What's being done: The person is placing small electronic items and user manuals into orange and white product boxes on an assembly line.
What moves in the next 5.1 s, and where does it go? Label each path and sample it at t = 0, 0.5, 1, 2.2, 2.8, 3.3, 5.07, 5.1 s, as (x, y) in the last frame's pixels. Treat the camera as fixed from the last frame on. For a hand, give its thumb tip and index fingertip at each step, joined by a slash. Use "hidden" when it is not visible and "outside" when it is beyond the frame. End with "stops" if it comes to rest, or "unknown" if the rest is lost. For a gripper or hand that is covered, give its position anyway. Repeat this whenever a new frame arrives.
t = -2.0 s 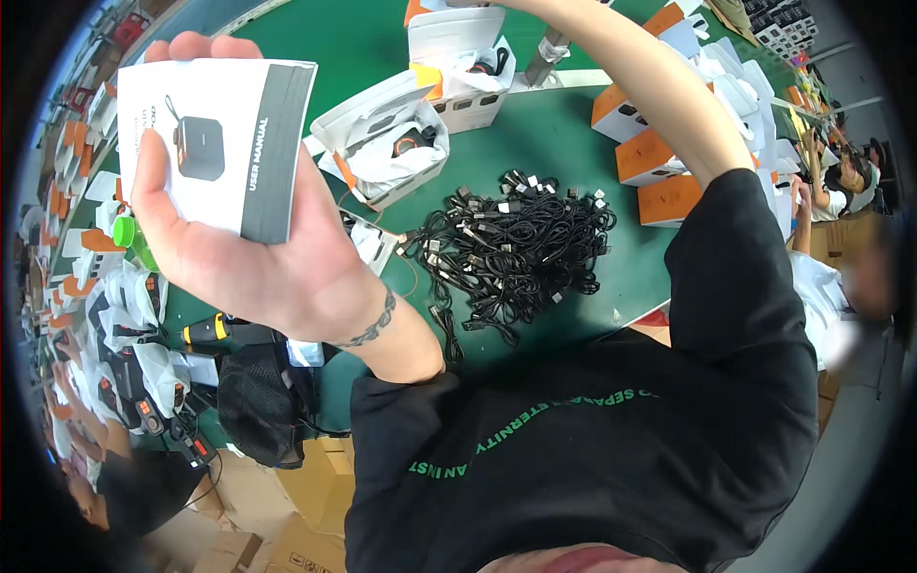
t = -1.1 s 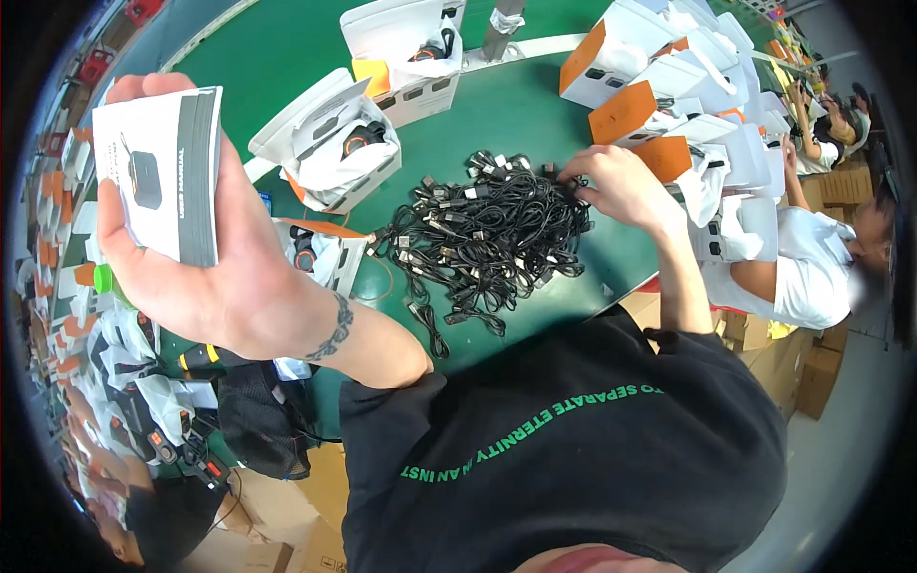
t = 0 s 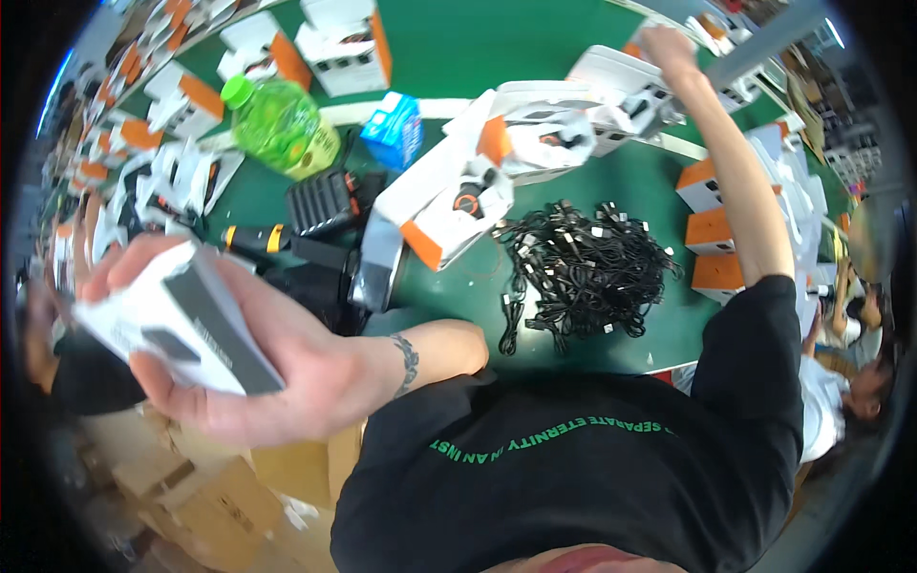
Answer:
stack of user manuals: (183, 322) (182, 344) (216, 297) (487, 305) (397, 354) (382, 349) (532, 194) (533, 194)
orange and white product box: (449, 205) (449, 205) (449, 205) (446, 190) (452, 206) (441, 191) (592, 39) (592, 39)
coiled black USB cable: (510, 321) (510, 321) (510, 321) (510, 321) (472, 307) (447, 204) hidden hidden
left hand: (149, 390)/(91, 296) (153, 416)/(86, 329) (136, 340)/(108, 236) (478, 313)/(484, 274) (395, 345)/(367, 316) (377, 340)/(347, 316) (514, 211)/(532, 174) (514, 210)/(532, 173)
right hand: (650, 45)/(647, 40) (661, 59)/(659, 53) (592, 227)/(584, 206) (460, 210)/(471, 202) (522, 291)/(502, 280) (479, 255)/(472, 238) (576, 133)/(564, 101) (574, 137)/(561, 102)

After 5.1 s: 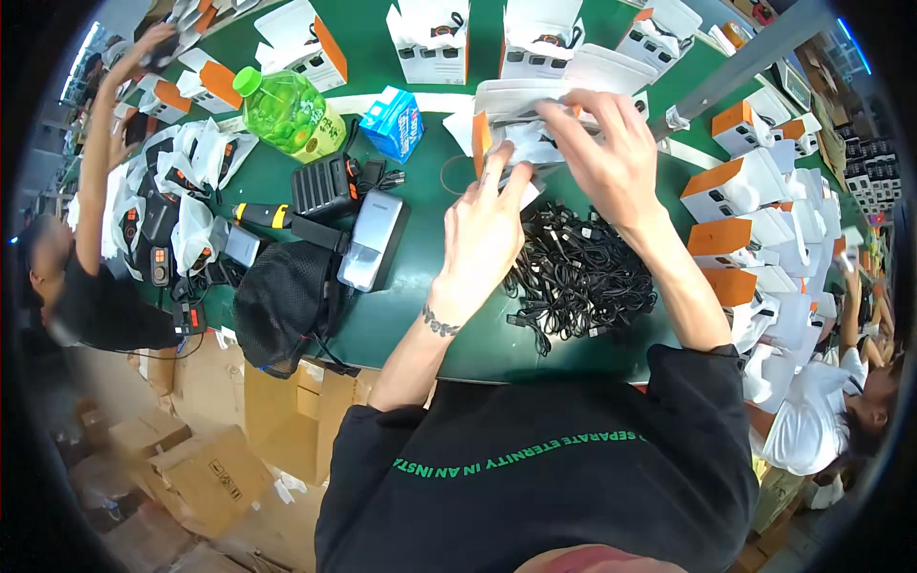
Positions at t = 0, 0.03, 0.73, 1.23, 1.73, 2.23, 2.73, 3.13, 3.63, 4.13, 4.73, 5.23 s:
stack of user manuals: (521, 192) (522, 192) (517, 193) (516, 199) (513, 194) (512, 196) (514, 201) (512, 191) (509, 194) (427, 192) (408, 215) (415, 250)
orange and white product box: (521, 126) (523, 126) (515, 129) (517, 130) (514, 123) (513, 124) (513, 133) (522, 128) (519, 124) (514, 112) (778, 72) (702, 39)
left hand: (504, 207)/(522, 172) (504, 207)/(522, 171) (504, 203)/(518, 175) (503, 209)/(519, 180) (499, 210)/(511, 176) (501, 207)/(516, 176) (503, 205)/(516, 178) (500, 205)/(513, 174) (500, 205)/(513, 176) (438, 190)/(412, 161) (395, 189)/(400, 166) (406, 226)/(395, 200)
right hand: (564, 134)/(549, 100) (562, 137)/(545, 102) (539, 120)/(526, 99) (542, 133)/(539, 119) (510, 136)/(512, 126) (522, 127)/(529, 121) (534, 134)/(532, 123) (578, 213)/(583, 197) (535, 134)/(536, 117) (521, 169)/(515, 153) (796, 64)/(800, 59) (699, 51)/(695, 41)

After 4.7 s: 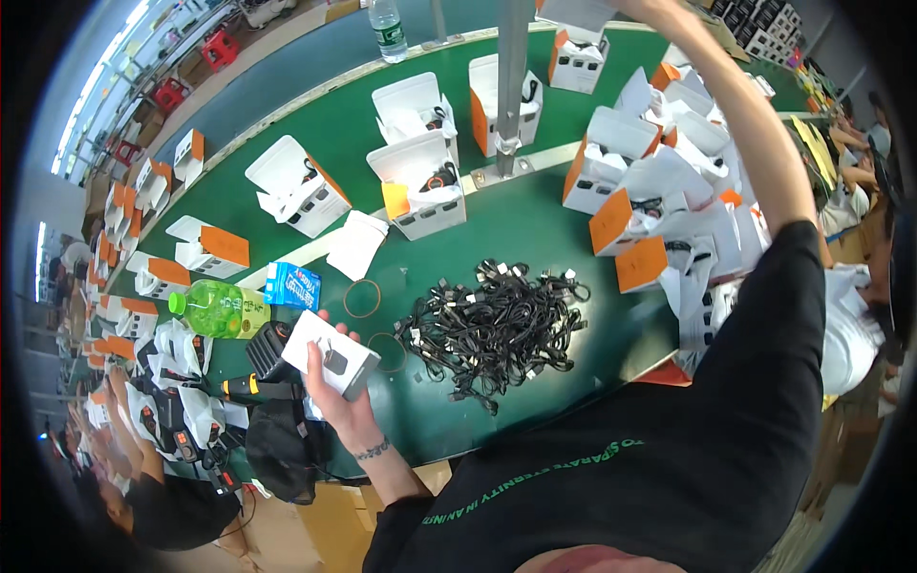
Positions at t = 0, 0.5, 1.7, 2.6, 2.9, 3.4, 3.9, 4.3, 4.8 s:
stack of user manuals: (330, 355) (345, 379) (369, 236) (296, 396) (372, 443) (368, 422) (401, 291) (369, 244) (205, 439)
orange and white product box: (504, 103) (504, 103) (463, 111) (591, 108) (298, 343) (298, 304) (278, 322) stops
orange and white product box: (576, 14) (514, 35) (535, 98) (708, 147) (411, 276) (367, 268) stops
orange and white product box: (415, 112) (415, 112) (325, 162) (237, 349) (327, 415) (337, 390) (313, 418) stops
single user manual: hidden hidden hidden hidden hidden hidden hidden (337, 141) (287, 178)
left hand: (307, 343)/(309, 319) (327, 367)/(318, 346) (346, 210)/(347, 184) (300, 396)/(283, 377) (379, 457)/(368, 438) (382, 439)/(369, 413) (353, 268)/(375, 229) (346, 230)/(357, 180) (190, 458)/(156, 415)
right hand: outside (517, 48)/(511, 40) (475, 79)/(495, 69) (704, 24)/(707, 29) (324, 256)/(333, 226) (312, 273)/(310, 238) (390, 309)/(339, 239) (361, 80)/(353, 68) (288, 154)/(283, 150)

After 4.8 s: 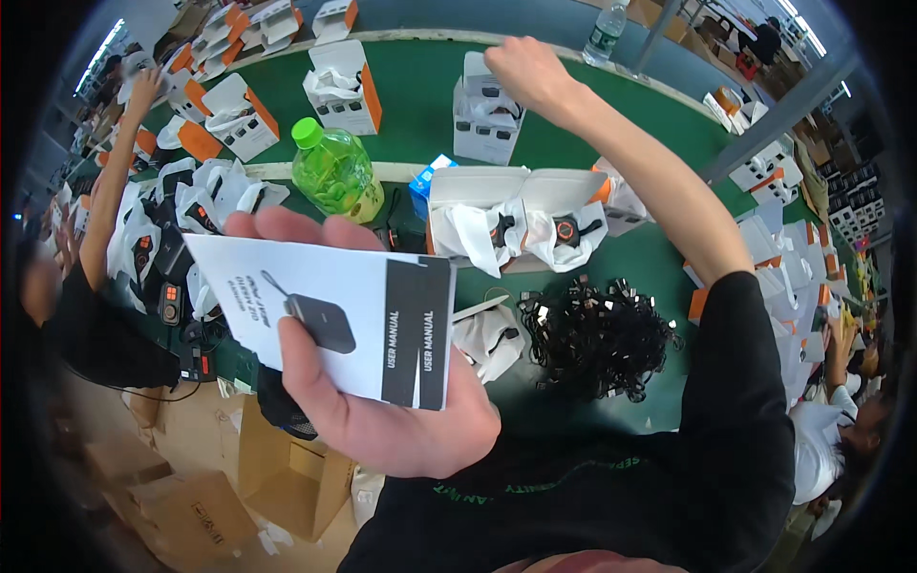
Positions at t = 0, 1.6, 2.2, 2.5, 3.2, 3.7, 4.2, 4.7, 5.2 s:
stack of user manuals: (330, 318) (551, 166) (506, 181) (407, 249) (394, 221) (408, 205) (399, 220) (494, 160) (534, 165)
orange and white product box: (563, 219) (563, 219) (563, 219) (563, 219) (563, 219) (563, 219) (563, 219) (569, 102) (584, 117)
single user manual: hidden hidden (673, 143) (583, 187) (541, 208) hidden hidden hidden hidden
coiled black USB cable: hidden hidden hidden hidden hidden (587, 298) (549, 214) (565, 101) hidden
left hand: (279, 340)/(233, 236) (536, 152)/(538, 119) (500, 152)/(489, 100) (325, 271)/(348, 150) (300, 237)/(364, 126) (313, 208)/(359, 116) (320, 218)/(361, 111) (482, 153)/(479, 92) (577, 143)/(545, 110)
right hand: (509, 73)/(505, 66) (568, 95)/(562, 90) (723, 139)/(726, 104) (622, 190)/(625, 169) (574, 235)/(565, 221) (610, 307)/(599, 295) (572, 177)/(568, 159) (577, 68)/(571, 53) (638, 86)/(619, 55)

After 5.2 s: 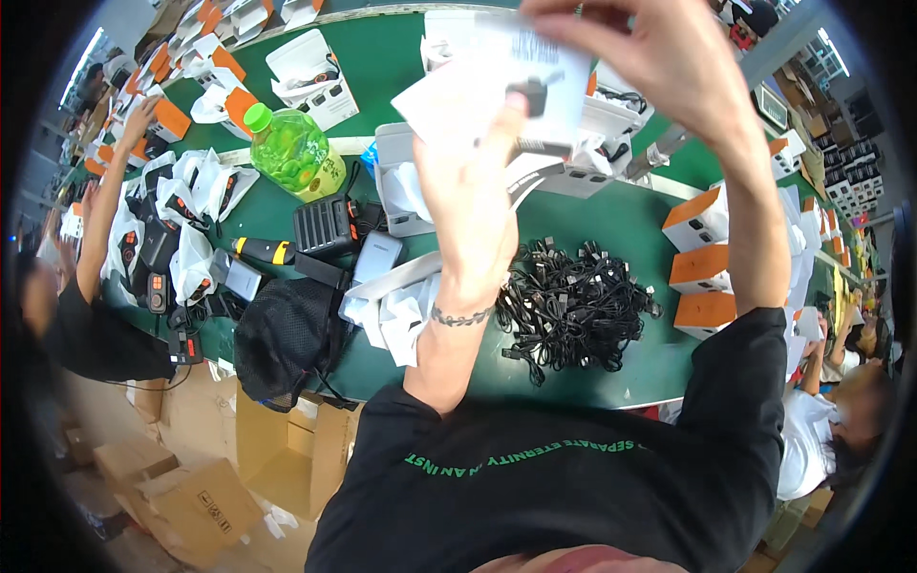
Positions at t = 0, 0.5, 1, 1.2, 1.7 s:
stack of user manuals: (466, 126) (365, 158) (375, 126) (372, 147) (378, 140)
orange and white product box: (545, 78) (560, 103) stops
single user manual: (527, 83) (484, 25) hidden hidden hidden
left hand: (508, 99)/(477, 69) (317, 155)/(344, 94) (322, 133)/(345, 71) (318, 130)/(339, 87) (322, 124)/(345, 82)
right hand: (566, 30)/(545, 1) (513, 7)/(517, 9) (504, 51)/(511, 46) (559, 242)/(558, 229) (589, 259)/(584, 250)

